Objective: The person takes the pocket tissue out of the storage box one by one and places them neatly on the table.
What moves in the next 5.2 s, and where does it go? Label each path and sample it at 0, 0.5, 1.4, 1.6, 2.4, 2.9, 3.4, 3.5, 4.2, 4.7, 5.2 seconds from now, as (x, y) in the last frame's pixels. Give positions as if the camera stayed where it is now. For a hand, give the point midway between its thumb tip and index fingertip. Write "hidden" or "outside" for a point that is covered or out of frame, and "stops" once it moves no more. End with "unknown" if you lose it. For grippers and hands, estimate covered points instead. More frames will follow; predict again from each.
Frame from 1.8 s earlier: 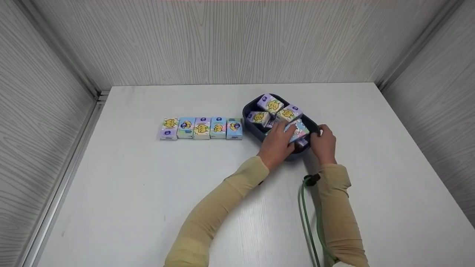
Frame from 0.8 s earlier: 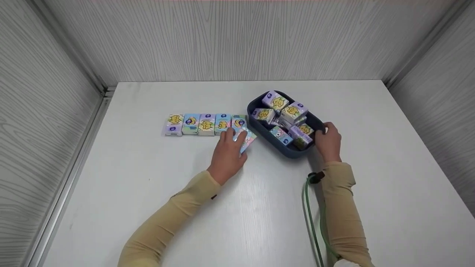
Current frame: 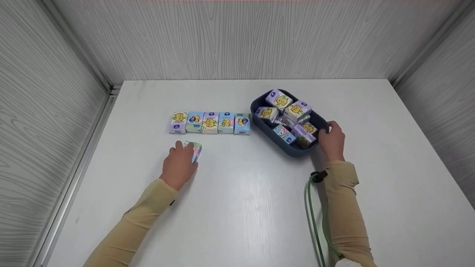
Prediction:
blue tissue pack with white cartoon: (191, 151) (176, 142) stops
left hand: (192, 150) (177, 142) (177, 137) (183, 133) (263, 119) (302, 127) (304, 132) stops

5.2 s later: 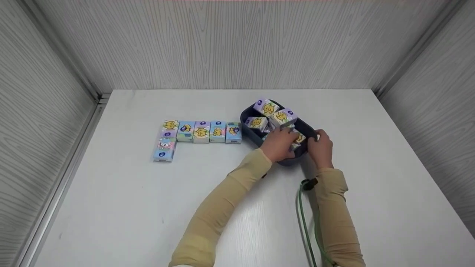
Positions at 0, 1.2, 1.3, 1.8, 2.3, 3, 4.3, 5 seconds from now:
purple tissue pack with orange cartoon: (289, 136) (240, 162) (232, 168) (210, 170) (185, 153) stops
left hand: (292, 141) (240, 163) (233, 168) (212, 171) (190, 159) (189, 155) (278, 143) (277, 139)

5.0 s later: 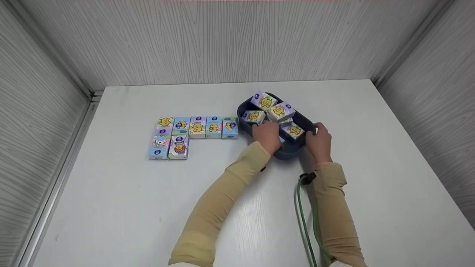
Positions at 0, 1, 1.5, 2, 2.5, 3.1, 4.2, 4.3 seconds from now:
blue tissue pack with white cartoon: (274, 136) (277, 134) (266, 136) (243, 159) (226, 160) (200, 150) (197, 146) (197, 147)
left hand: (275, 133) (278, 129) (266, 131) (245, 157) (227, 162) (210, 157) (210, 152) (213, 151)

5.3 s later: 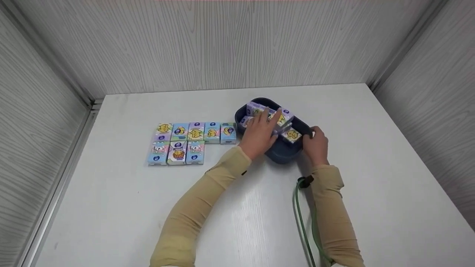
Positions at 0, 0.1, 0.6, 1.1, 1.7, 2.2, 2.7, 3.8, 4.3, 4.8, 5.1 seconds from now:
purple tissue pack with yellow cartoon: (281, 118) (281, 118) (282, 119) (288, 137) (289, 140) (270, 147) (241, 163) hidden (212, 152) stops
left hand: (275, 119) (279, 119) (283, 120) (283, 139) (287, 141) (269, 147) (242, 160) unknown

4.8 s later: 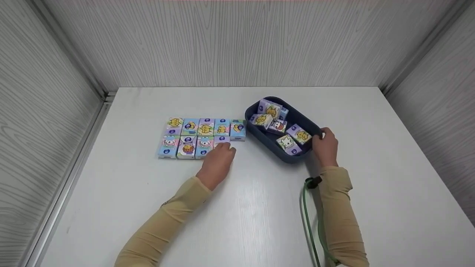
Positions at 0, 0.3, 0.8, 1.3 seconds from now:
left hand: (229, 152) (244, 143) (275, 118) unknown

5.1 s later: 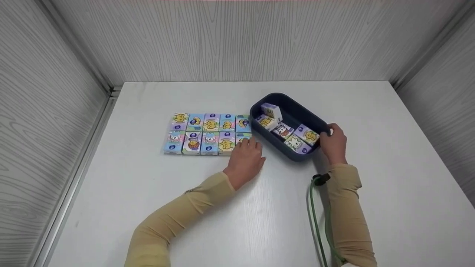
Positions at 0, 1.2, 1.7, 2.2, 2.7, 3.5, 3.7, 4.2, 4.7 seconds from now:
purple tissue pack with yellow cartoon: (266, 122) hidden hidden (266, 145) (226, 173) (172, 167) stops
left hand: (256, 146) (273, 118) (280, 120) (266, 144) (227, 178) (175, 175) (174, 171) (175, 171) (224, 166)

